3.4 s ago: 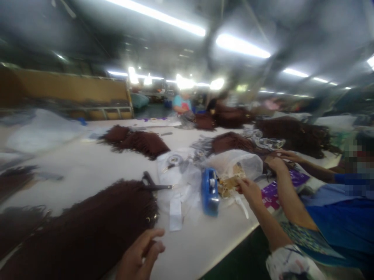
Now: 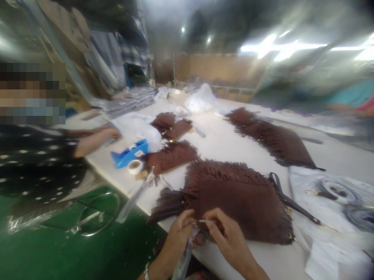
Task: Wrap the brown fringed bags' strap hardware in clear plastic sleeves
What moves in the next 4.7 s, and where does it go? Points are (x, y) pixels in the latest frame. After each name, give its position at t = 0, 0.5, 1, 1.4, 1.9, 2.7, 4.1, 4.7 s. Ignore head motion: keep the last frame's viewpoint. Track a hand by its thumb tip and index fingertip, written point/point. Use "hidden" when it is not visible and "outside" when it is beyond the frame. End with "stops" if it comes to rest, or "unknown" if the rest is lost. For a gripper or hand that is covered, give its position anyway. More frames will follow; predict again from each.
hang tag with cream string: (202, 222) (196, 223) (193, 222) (194, 223) (194, 224) (196, 210) (196, 213) (197, 219)
left hand: (197, 226)/(194, 211) (192, 224)/(183, 204) (192, 228)/(182, 203) (192, 222)/(194, 220) (192, 221)/(194, 226) (183, 211)/(181, 203) (198, 218)/(197, 217) (196, 222)/(196, 228)
right hand: (209, 222)/(207, 225) (205, 225)/(203, 227) (203, 224)/(198, 227) (203, 224)/(196, 224) (204, 224)/(196, 222) (202, 218)/(198, 223) (207, 220)/(202, 222) (211, 231)/(207, 232)

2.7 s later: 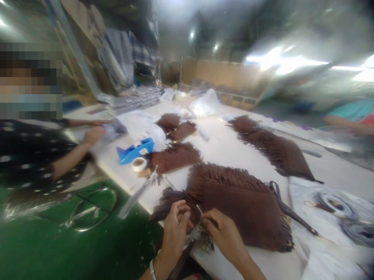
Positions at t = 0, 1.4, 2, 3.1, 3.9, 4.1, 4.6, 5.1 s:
hang tag with cream string: (200, 212) (201, 214) (202, 220) (194, 221) (182, 215) hidden hidden hidden
left hand: (188, 211)/(185, 203) (202, 219)/(200, 218) (201, 223)/(200, 229) (197, 232)/(200, 218) (155, 203)/(155, 200) (169, 216)/(166, 199) (203, 228)/(218, 215) (205, 224)/(216, 220)
right hand: (207, 220)/(202, 224) (211, 222)/(206, 223) (215, 233)/(210, 233) (202, 228)/(193, 214) (220, 238)/(215, 238) (244, 247)/(240, 236) (265, 240)/(258, 227) (214, 251)/(213, 241)

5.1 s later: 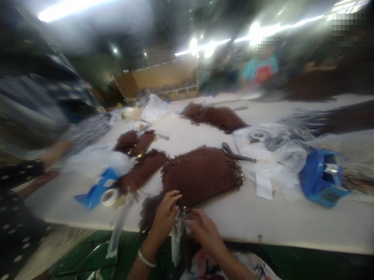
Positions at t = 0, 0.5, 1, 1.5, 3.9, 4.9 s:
brown fringed bag: (200, 176) (199, 177) (199, 176) (203, 173) (255, 153) (255, 153)
left hand: (177, 206)/(183, 197) (180, 211)/(185, 198) (176, 205)/(182, 196) (192, 201)/(193, 192) outside outside
right hand: (190, 219)/(190, 213) (188, 213)/(187, 214) (211, 201)/(210, 199) (210, 195)/(208, 188) outside outside

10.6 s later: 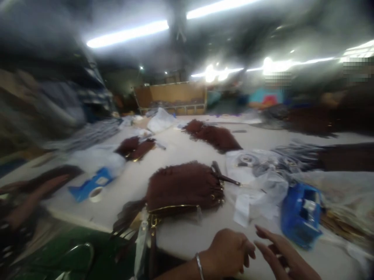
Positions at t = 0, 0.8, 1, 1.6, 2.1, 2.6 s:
brown fringed bag: (184, 189) (173, 190) (175, 188) (174, 184) (171, 183) (169, 184)
left hand: (250, 249)/(254, 262) (163, 201)/(168, 200) (161, 194)/(166, 192) (153, 199)/(162, 193) (153, 196)/(159, 193) (153, 196)/(158, 194)

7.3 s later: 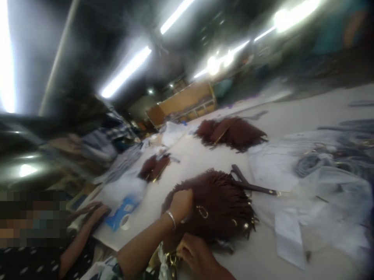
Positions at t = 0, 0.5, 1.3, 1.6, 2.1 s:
brown fringed bag: (212, 208) (207, 211) (200, 212) stops
coiled wrapped strap with gold clasp: (179, 199) (161, 210) (138, 236) (136, 237) (134, 240)
left hand: (191, 192)/(191, 195) (188, 213)/(188, 211) (168, 233)/(171, 233) (166, 233)/(168, 234) (166, 237)/(170, 239)
right hand: (179, 253)/(177, 258) (178, 248)/(175, 254) (170, 240)/(172, 251) (172, 244)/(173, 253) (172, 240)/(172, 251)

